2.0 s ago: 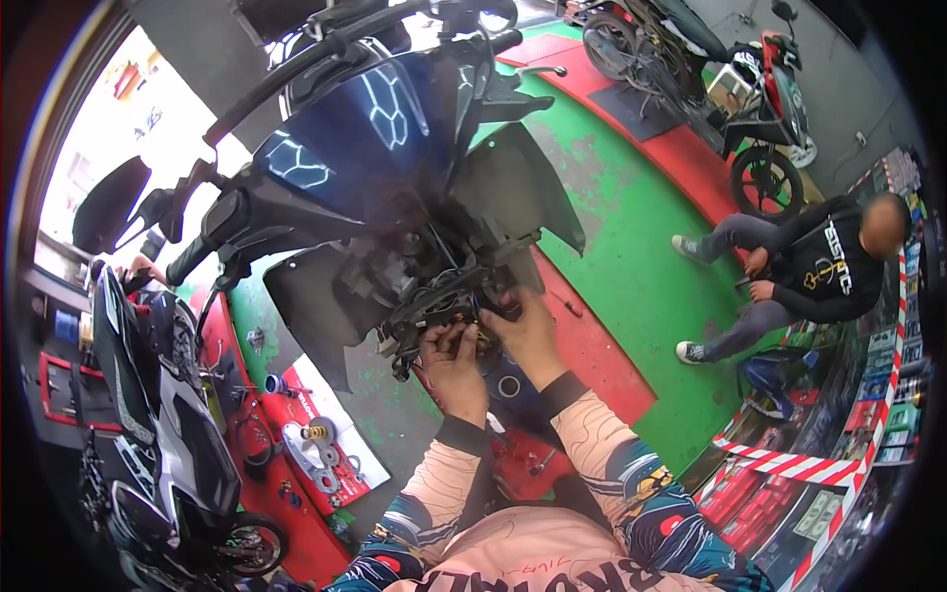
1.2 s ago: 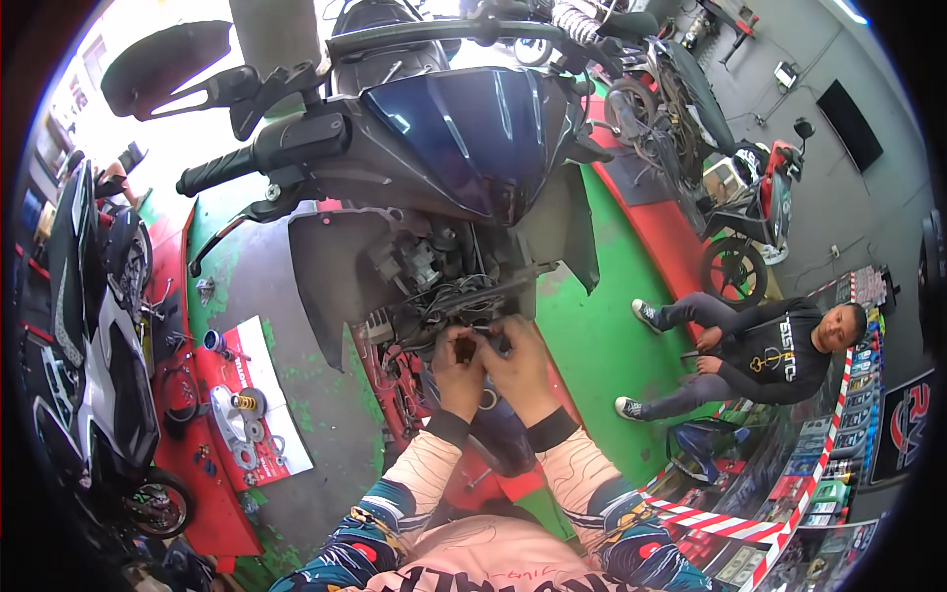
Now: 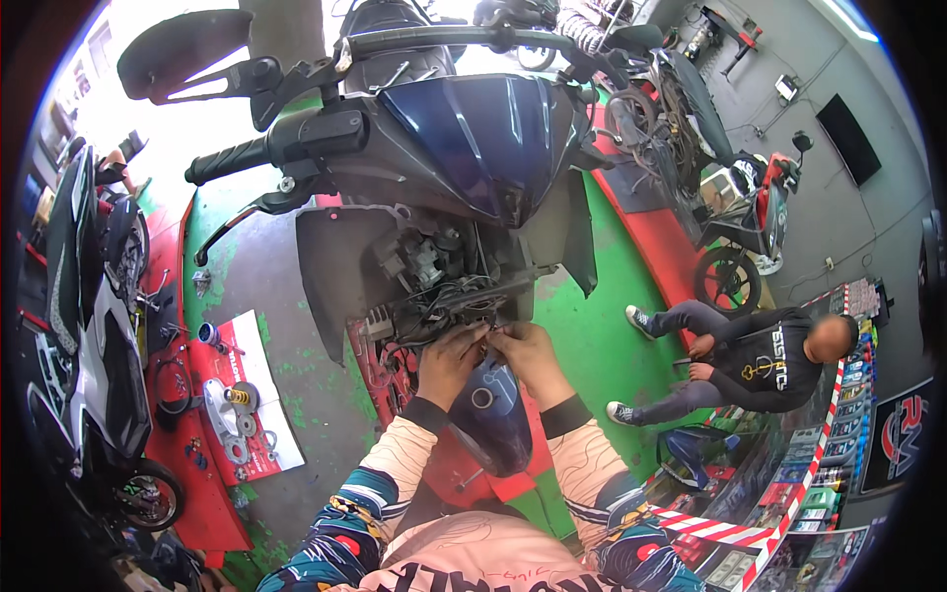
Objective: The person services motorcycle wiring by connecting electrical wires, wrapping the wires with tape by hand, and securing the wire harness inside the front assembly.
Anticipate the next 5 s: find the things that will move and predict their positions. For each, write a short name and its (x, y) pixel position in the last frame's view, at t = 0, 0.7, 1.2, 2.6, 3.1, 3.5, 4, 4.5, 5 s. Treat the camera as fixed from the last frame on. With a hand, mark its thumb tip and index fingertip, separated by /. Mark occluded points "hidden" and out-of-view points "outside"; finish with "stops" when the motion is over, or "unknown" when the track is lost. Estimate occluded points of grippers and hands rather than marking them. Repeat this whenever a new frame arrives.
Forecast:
left hand: (481, 340)/(481, 329) (487, 339)/(481, 327) (477, 336)/(474, 333) (472, 333)/(451, 322) (475, 324)/(456, 327) (480, 330)/(456, 326) (475, 347)/(461, 331) (461, 327)/(460, 319) (481, 325)/(477, 319)
right hand: (491, 335)/(493, 340) (505, 340)/(507, 333) (501, 329)/(501, 324) (478, 331)/(474, 324) (488, 323)/(484, 320) (487, 334)/(488, 325) (477, 338)/(483, 323) (487, 326)/(486, 319) (496, 324)/(493, 321)

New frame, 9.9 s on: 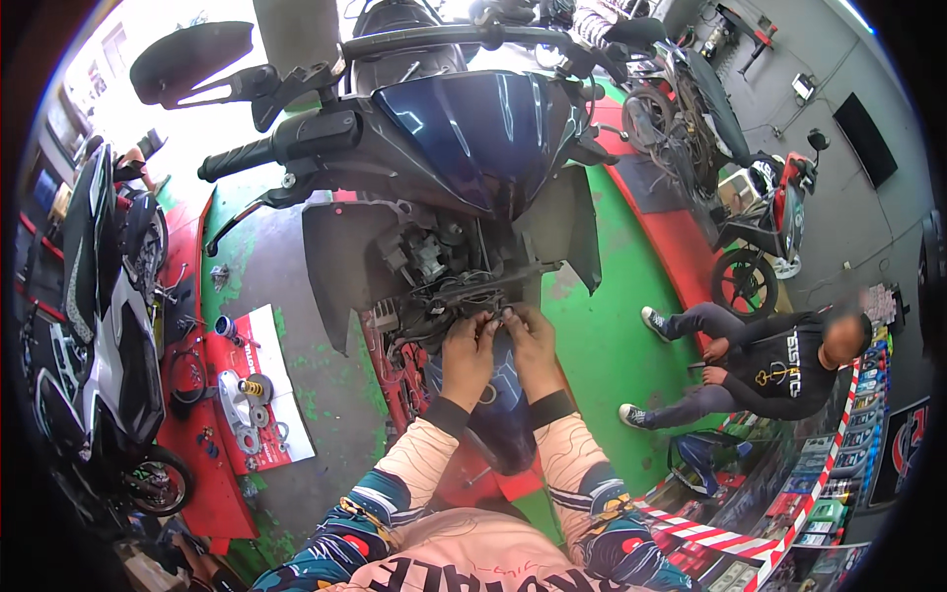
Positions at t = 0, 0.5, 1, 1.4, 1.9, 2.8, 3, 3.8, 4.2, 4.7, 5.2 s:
bundle of yellow and black wires: (496, 315) (486, 310) (485, 308) (477, 307) (477, 308) (485, 307) stops
left hand: (493, 324)/(485, 318) (484, 321)/(476, 317) (479, 323)/(478, 316) (468, 317)/(470, 314) (471, 312)/(471, 319) (480, 316)/(483, 312) (486, 322)/(489, 318) (483, 311)/(481, 310) (481, 318)/(479, 315) stops
right hand: (506, 314)/(504, 314) (490, 307)/(484, 306) (492, 313)/(481, 311) (482, 310)/(475, 311) (483, 307)/(480, 307) (485, 321)/(491, 304) (490, 314)/(495, 305) (497, 299)/(495, 299) (488, 301)/(480, 303) (503, 303)/(496, 307) (491, 303)/(484, 300)

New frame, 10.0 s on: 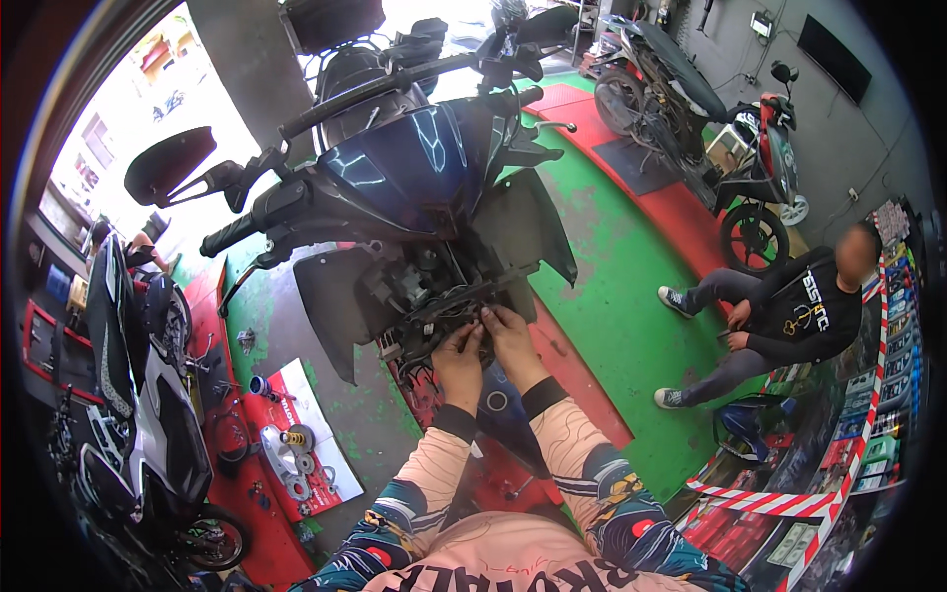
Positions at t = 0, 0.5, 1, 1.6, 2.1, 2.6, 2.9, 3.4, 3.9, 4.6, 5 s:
black electrical tape roll: (496, 400) (496, 400) (496, 400) (496, 400) (497, 399) (485, 439) (498, 439) (492, 452) (496, 457) (450, 454) (430, 456)
bundle of yellow and black wires: (479, 318) (467, 335) (469, 323) (470, 338) stops
left hand: (479, 329)/(476, 325) (456, 356)/(450, 346) (467, 333)/(461, 330) (448, 379)/(441, 361) (470, 430)/(463, 409) (496, 457)/(494, 434) (512, 459)/(497, 412) (511, 456)/(515, 421) (508, 468)/(511, 445) (468, 457)/(461, 446) (453, 461)/(445, 443)
right hand: (484, 309)/(474, 313) (489, 314)/(478, 316) (473, 319)/(473, 320) (529, 347)/(521, 340) (510, 413)/(504, 402) (508, 442)/(506, 418) (522, 434)/(521, 428) (531, 440)/(535, 434) (542, 442)/(545, 438) (554, 438)/(554, 438) (563, 434)/(561, 439)

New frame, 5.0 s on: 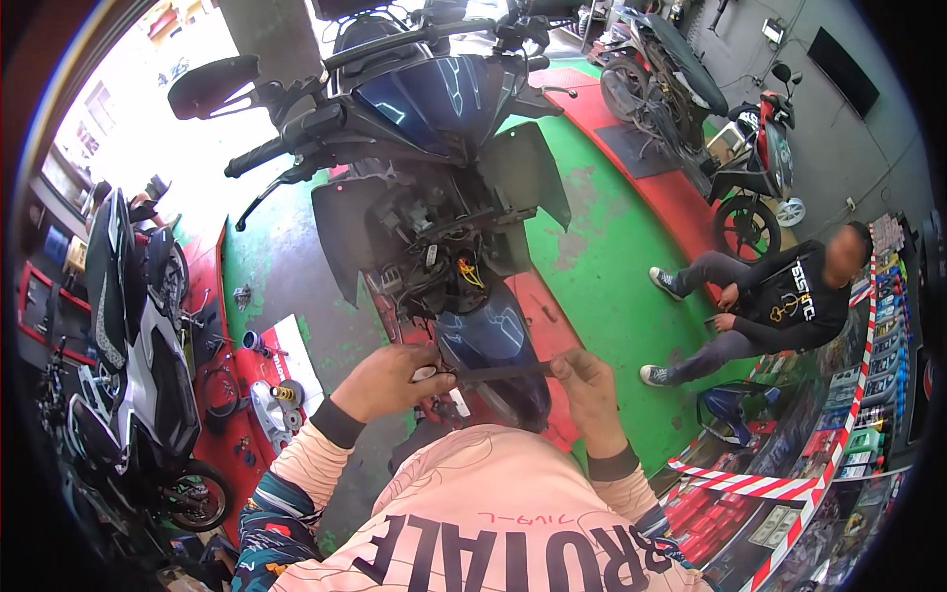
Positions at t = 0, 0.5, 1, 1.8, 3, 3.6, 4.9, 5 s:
black electrical tape roll: (425, 374) (430, 373) hidden hidden (489, 342) (489, 342) hidden hidden
left hand: (446, 381)/(439, 366) (442, 388)/(440, 370) (445, 372)/(448, 358) (527, 484)/(503, 471) (461, 313)/(443, 298) (468, 313)/(456, 293) (440, 295)/(463, 288) (452, 299)/(467, 294)
right hand: (554, 362)/(551, 369) (551, 357)/(545, 365) (465, 386)/(478, 317) (571, 483)/(545, 480) (489, 284)/(492, 279) (479, 286)/(488, 284) (480, 275)/(485, 266) (482, 275)/(487, 265)

